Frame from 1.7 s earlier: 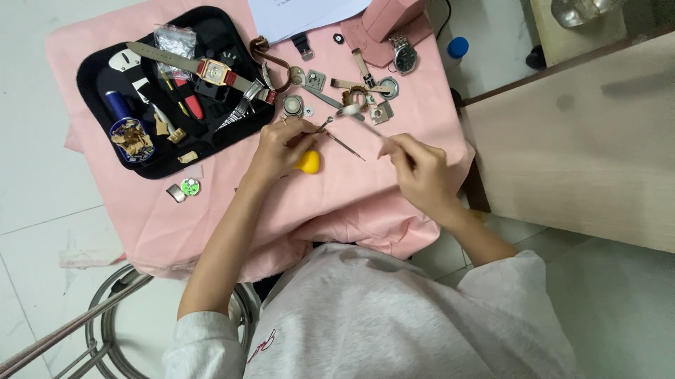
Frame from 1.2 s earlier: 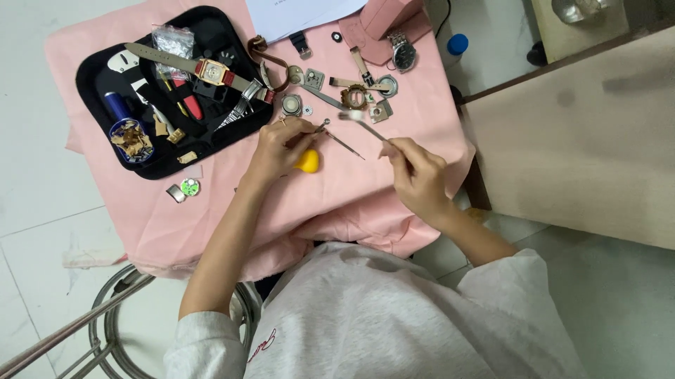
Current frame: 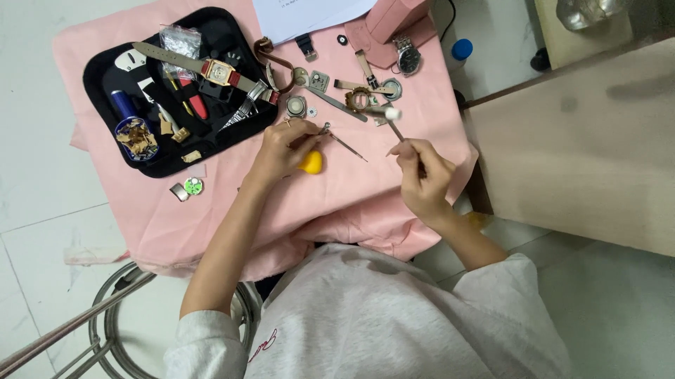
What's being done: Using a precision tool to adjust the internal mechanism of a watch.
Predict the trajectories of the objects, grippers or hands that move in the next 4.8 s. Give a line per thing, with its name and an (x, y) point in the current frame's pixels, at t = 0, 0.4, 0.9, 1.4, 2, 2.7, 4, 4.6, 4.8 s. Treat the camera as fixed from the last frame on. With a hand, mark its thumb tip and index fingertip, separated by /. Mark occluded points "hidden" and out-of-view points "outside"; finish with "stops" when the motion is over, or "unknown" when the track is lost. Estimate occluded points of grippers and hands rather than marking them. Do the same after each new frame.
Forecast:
small watchmaker's hammer with white tip: (401, 137) (393, 137) (375, 118) (321, 127) (322, 128) (321, 126) (348, 132) (376, 121) (375, 130)
thin metal pin punch: (348, 146) (349, 147) (348, 145) hidden hidden hidden hidden (363, 144) (359, 145)
left hand: (316, 138)/(317, 136) (317, 139)/(317, 137) (317, 136)/(317, 136) (317, 137)/(310, 141) (319, 137)/(317, 135) (307, 141)/(311, 134) (318, 133)/(318, 128) (318, 132)/(319, 126) (316, 127)/(320, 122)
right hand: (407, 143)/(392, 151) (401, 142)/(391, 147) (369, 119)/(364, 125) (319, 123)/(316, 118) (324, 120)/(320, 121) (320, 120)/(320, 119) (338, 138)/(340, 124) (352, 128)/(360, 110) (346, 127)/(354, 118)

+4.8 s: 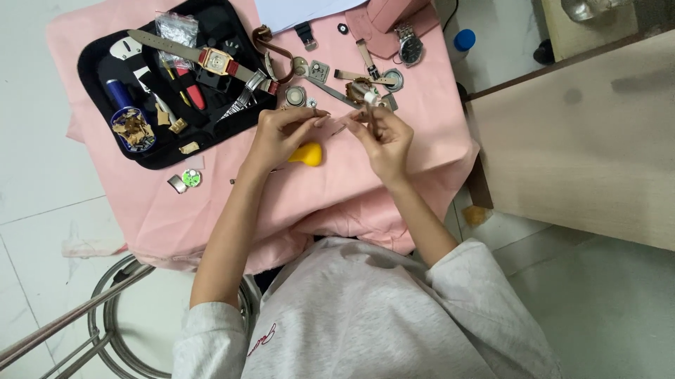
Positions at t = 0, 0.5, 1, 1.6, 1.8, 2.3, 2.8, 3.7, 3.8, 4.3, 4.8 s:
small watchmaker's hammer with white tip: (374, 124) (355, 141) (343, 138) (336, 133) (338, 133) (340, 132) (360, 133) (371, 137) (379, 148) (361, 150) (361, 145)
thin metal pin punch: (359, 140) (350, 142) (341, 135) (337, 131) (336, 130) (334, 129) (333, 129) (330, 128) stops
left hand: (315, 121)/(318, 116) (316, 123)/(320, 117) (314, 124)/(319, 116) (317, 138)/(314, 108) (321, 135)/(319, 127) (318, 132)/(317, 130) stops
right hand: (346, 121)/(353, 112) (338, 130)/(341, 126) (330, 128)/(333, 127) (326, 124)/(329, 124) (329, 122)/(331, 123) (331, 125)/(335, 126) (353, 136)/(351, 132) (378, 138)/(369, 152) (381, 143)/(371, 152) (366, 147)/(360, 153) (364, 141)/(361, 157)

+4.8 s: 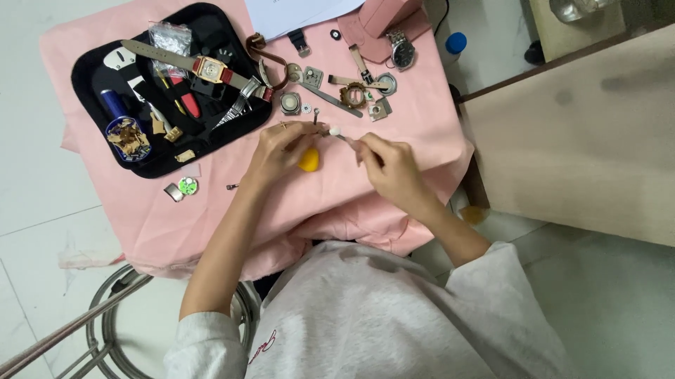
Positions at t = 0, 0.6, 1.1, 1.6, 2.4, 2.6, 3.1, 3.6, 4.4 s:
right hand: (360, 143)/(358, 160) (359, 134)/(355, 137) stops

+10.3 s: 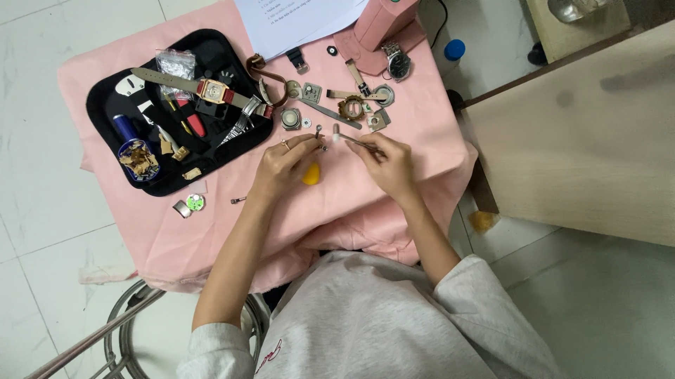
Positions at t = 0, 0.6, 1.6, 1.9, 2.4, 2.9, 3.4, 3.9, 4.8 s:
small watchmaker's hammer with white tip: (364, 145) (403, 140) (361, 165) (370, 165) (374, 166) (370, 168) (356, 141) (332, 125) (359, 146)
thin metal pin punch: (323, 147) (319, 147) (320, 146) (322, 146) (320, 145) (324, 107) stops
right hand: (353, 145)/(357, 144) (402, 153)/(387, 167) (376, 169)/(365, 185) (383, 170)/(371, 190) (386, 172)/(378, 190) (384, 173)/(377, 187) (353, 156)/(365, 166) (347, 133)/(342, 143) (376, 156)/(373, 161)

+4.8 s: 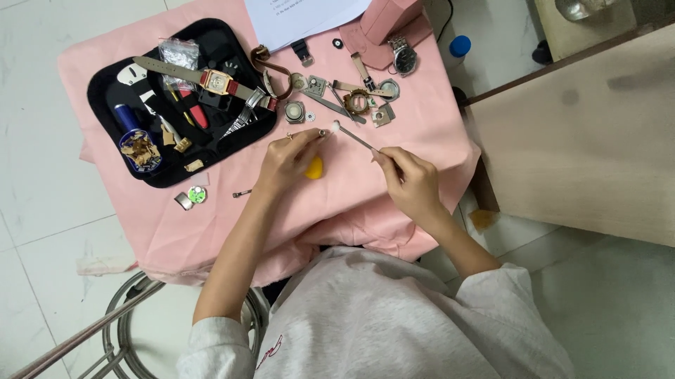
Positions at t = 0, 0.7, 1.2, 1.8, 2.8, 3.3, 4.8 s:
small watchmaker's hammer with white tip: (363, 142) (381, 162) stops
small metal watch band piece: (323, 133) (317, 132) (335, 125) stops
left hand: (313, 141)/(318, 135) (316, 144)/(316, 135) (311, 139)/(316, 132) (310, 142)/(316, 134) (310, 142)/(316, 134) (311, 141)/(316, 135) (312, 134)/(316, 118)
right hand: (380, 152)/(376, 158) (307, 141)/(310, 126) (326, 125)/(325, 123) stops

